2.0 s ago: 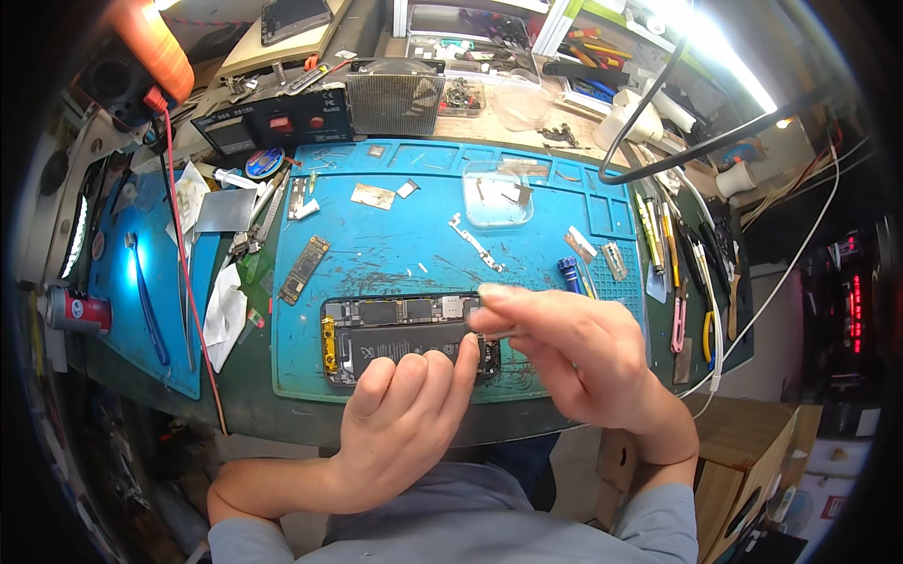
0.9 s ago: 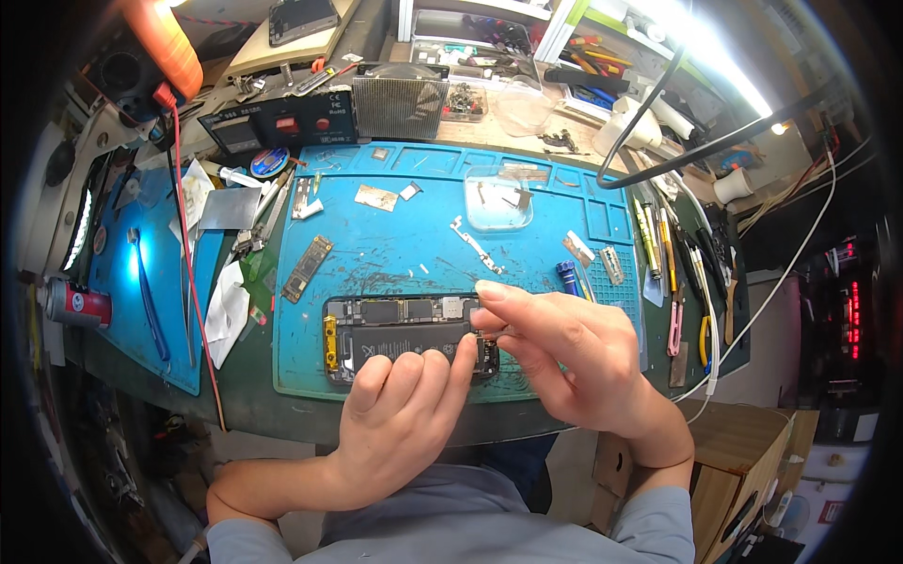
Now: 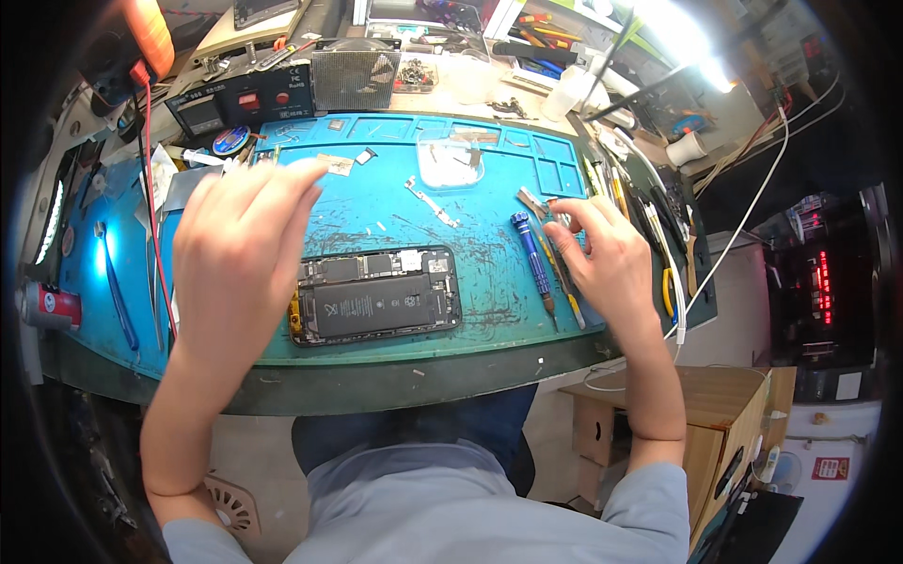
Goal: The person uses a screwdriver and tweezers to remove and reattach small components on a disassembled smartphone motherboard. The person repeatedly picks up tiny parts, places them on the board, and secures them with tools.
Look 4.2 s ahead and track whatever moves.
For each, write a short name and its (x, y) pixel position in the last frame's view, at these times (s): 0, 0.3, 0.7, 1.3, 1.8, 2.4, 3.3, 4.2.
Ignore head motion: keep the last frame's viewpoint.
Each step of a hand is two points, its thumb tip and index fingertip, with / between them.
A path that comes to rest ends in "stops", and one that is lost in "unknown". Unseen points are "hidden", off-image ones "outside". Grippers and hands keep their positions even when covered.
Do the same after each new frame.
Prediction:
blue precision screwdriver: (535, 264) (536, 233) (455, 210) (440, 231) (439, 235) (436, 236) (440, 238) (427, 240)
left hand: (310, 202)/(313, 176) (368, 171)/(370, 148) (401, 256)/(412, 237) (392, 279)/(393, 261) (389, 284)/(403, 257) (389, 284)/(406, 253) (391, 284)/(402, 263) (392, 284)/(401, 264)
right hand: (548, 233)/(557, 212) (537, 256)/(537, 211) (445, 225)/(457, 134) (416, 260)/(418, 160) (415, 267)/(413, 174) (416, 261)/(413, 171) (418, 267)/(411, 185) (414, 265)/(388, 172)

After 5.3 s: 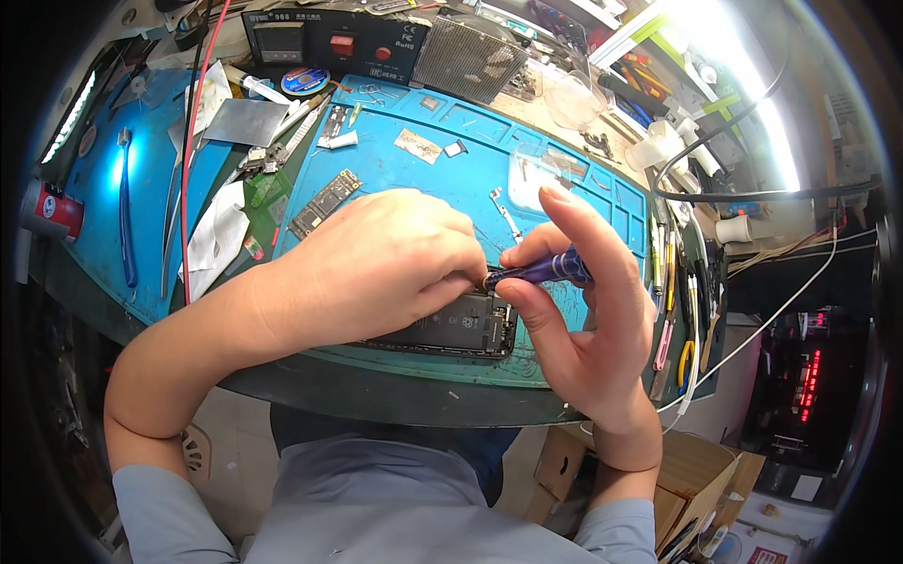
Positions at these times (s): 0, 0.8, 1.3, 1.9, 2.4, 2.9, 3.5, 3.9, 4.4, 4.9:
blue precision screwdriver: (539, 269) (536, 283) (531, 281) (533, 285) (577, 267) (584, 266) (580, 265) (561, 256) (512, 217) (498, 208)
left hand: (453, 293)/(462, 276) (453, 294)/(464, 273) (449, 296)/(463, 274) (449, 298)/(465, 276) (451, 288)/(469, 263) (457, 288)/(462, 269) (456, 288)/(461, 266) (447, 267)/(456, 244) (422, 261)/(434, 237) (417, 256)/(424, 233)
right hand: (502, 285)/(526, 192) (496, 293)/(517, 211) (503, 296)/(516, 209) (495, 301)/(522, 200) (539, 279)/(625, 170) (541, 280)/(647, 164) (537, 281)/(639, 166) (514, 271)/(607, 146) (468, 236)/(517, 116) (453, 228)/(494, 111)

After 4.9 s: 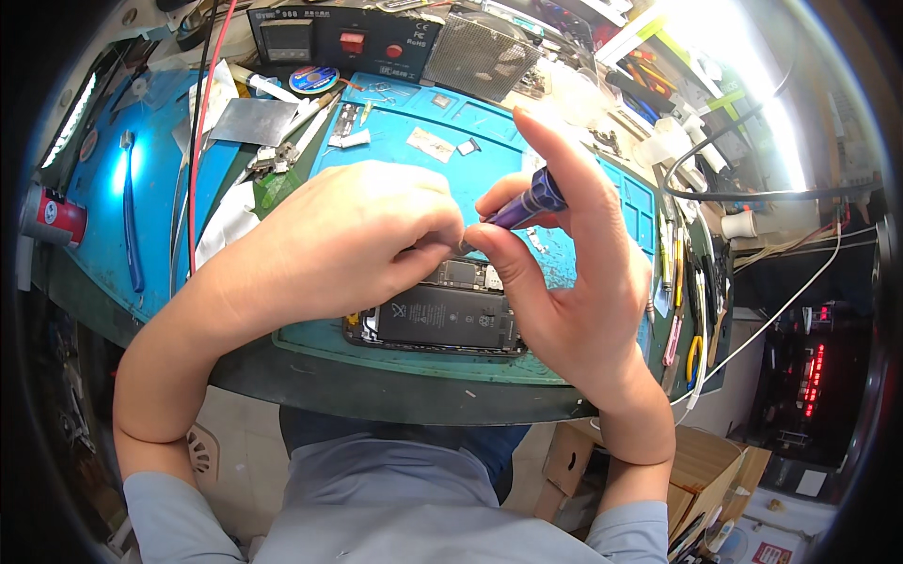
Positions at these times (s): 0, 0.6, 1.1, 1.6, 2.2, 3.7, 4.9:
blue precision screwdriver: (519, 207) (513, 210) (516, 208) (509, 213) (515, 218) (499, 227) (501, 241)
left hand: (433, 255)/(440, 232) (433, 256)/(437, 235) (427, 256)/(433, 236) (425, 261)/(438, 235) (425, 260)/(435, 236) (427, 269)/(427, 239) (430, 276)/(436, 241)
right hand: (473, 228)/(517, 110) (468, 230)/(508, 113) (466, 231)/(505, 116) (463, 241)/(502, 122) (473, 236)/(501, 124) (462, 264)/(483, 140) (460, 270)/(480, 164)

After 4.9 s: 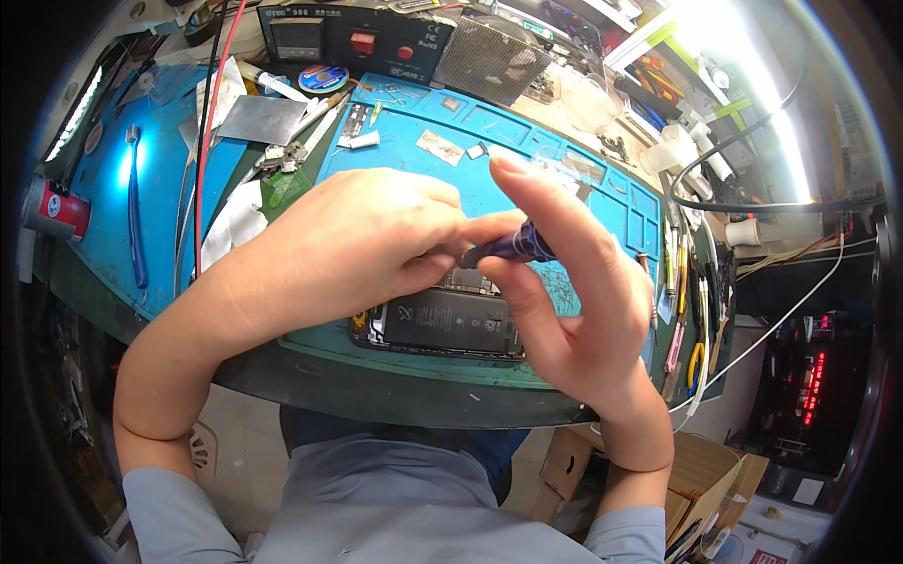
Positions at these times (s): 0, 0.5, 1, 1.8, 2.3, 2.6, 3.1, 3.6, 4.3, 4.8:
left hand: (437, 279)/(443, 244) (436, 261)/(436, 248) (435, 258)/(436, 247) (432, 264)/(439, 243) (424, 265)/(438, 240) (439, 259)/(437, 248) (433, 258)/(433, 245) (438, 257)/(435, 249) (427, 258)/(452, 234) (429, 258)/(446, 237)
right hand: (468, 274)/(492, 170) (487, 259)/(487, 147) (485, 257)/(489, 160) (496, 247)/(517, 150) (502, 247)/(515, 150) (506, 249)/(515, 155) (493, 258)/(480, 161) (486, 260)/(500, 155) (490, 261)/(479, 159) (494, 260)/(486, 157)

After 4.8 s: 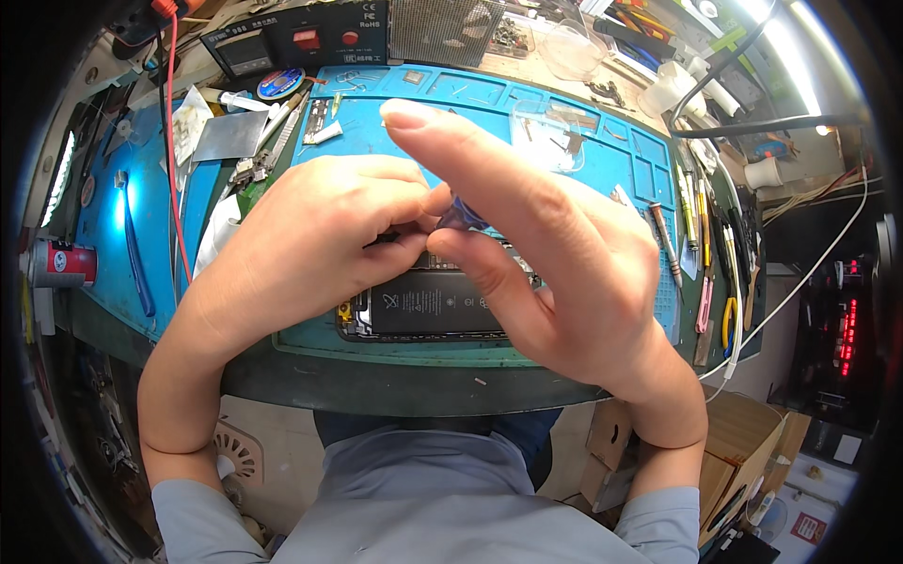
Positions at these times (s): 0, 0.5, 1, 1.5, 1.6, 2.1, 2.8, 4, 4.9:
blue precision screwdriver: (461, 216) (456, 215) (453, 212) (458, 212) (461, 214) (456, 214) (504, 191) (642, 226) (651, 264)
opened black smartphone: (430, 293) (430, 293) (430, 293) (430, 293) (430, 293) (430, 293) (430, 293) (451, 287) (441, 285)
left hand: (408, 240)/(422, 215) (406, 245)/(420, 219) (409, 251)/(411, 224) (402, 244)/(434, 209) (402, 245)/(435, 210) (404, 247)/(424, 215) (412, 246)/(418, 221) (410, 335)/(476, 247) (429, 197)/(443, 167)
right hand: (467, 232)/(394, 118) (457, 232)/(389, 131) (439, 241)/(428, 147) (456, 228)/(389, 116) (456, 232)/(384, 119) (455, 233)/(386, 139) (469, 201)/(481, 49) (636, 276)/(644, 231) (528, 227)/(542, 221)

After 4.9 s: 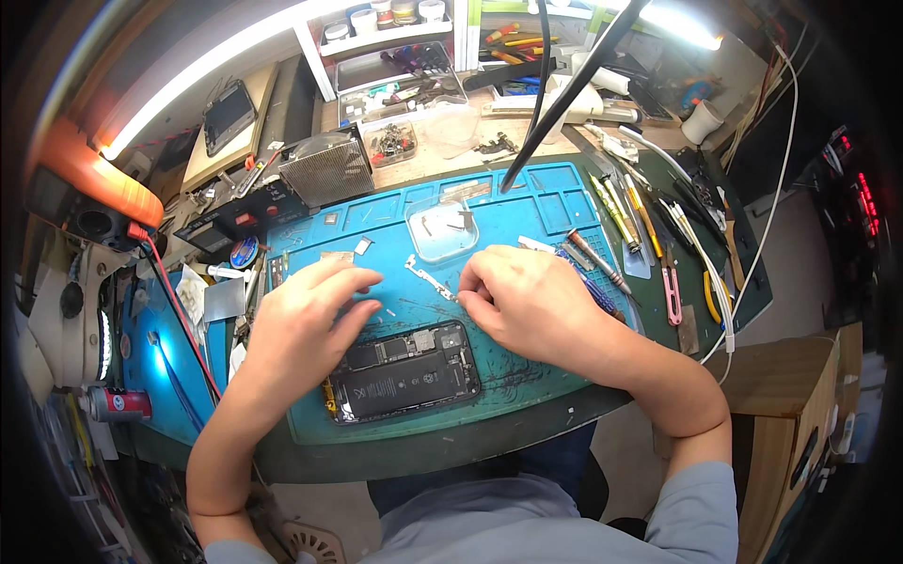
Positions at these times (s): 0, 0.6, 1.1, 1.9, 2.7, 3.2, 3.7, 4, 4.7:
blue precision screwdriver: (590, 286) (590, 286) hidden hidden hidden (571, 263) hidden hidden hidden
silver and brown screwdriver: (598, 262) (598, 262) (598, 262) (598, 262) (598, 262) (577, 237) hidden hidden hidden
opened black smartphone: (402, 372) (402, 372) (402, 372) (429, 370) (424, 369) (405, 373) (405, 373) (405, 373) (418, 366)
long narrow metal bracket: (430, 279) (431, 294) (451, 288) (463, 281) stops
small T-shaped metal cover: (463, 220) (463, 220) (463, 220) (465, 204) (384, 255) stops
rectangular metal shield plate: (337, 258) (337, 258) (337, 258) (337, 258) (337, 258) (337, 258) (332, 267) (322, 268) (324, 269)
left hand: (372, 308)/(373, 283) (405, 299)/(403, 287) (404, 379)/(390, 294) (429, 440)/(412, 341) (415, 427)/(413, 344) (364, 350)/(344, 303) (329, 274)/(318, 260) (310, 263)/(310, 256) (404, 420)/(442, 361)
right hand: (464, 301)/(475, 291) (458, 302)/(464, 291) (482, 292)/(481, 283) (470, 214)/(471, 192) (432, 219)/(428, 206) (574, 282)/(567, 253) (537, 242)/(541, 225) (559, 219)/(559, 210) (553, 205)/(550, 198)

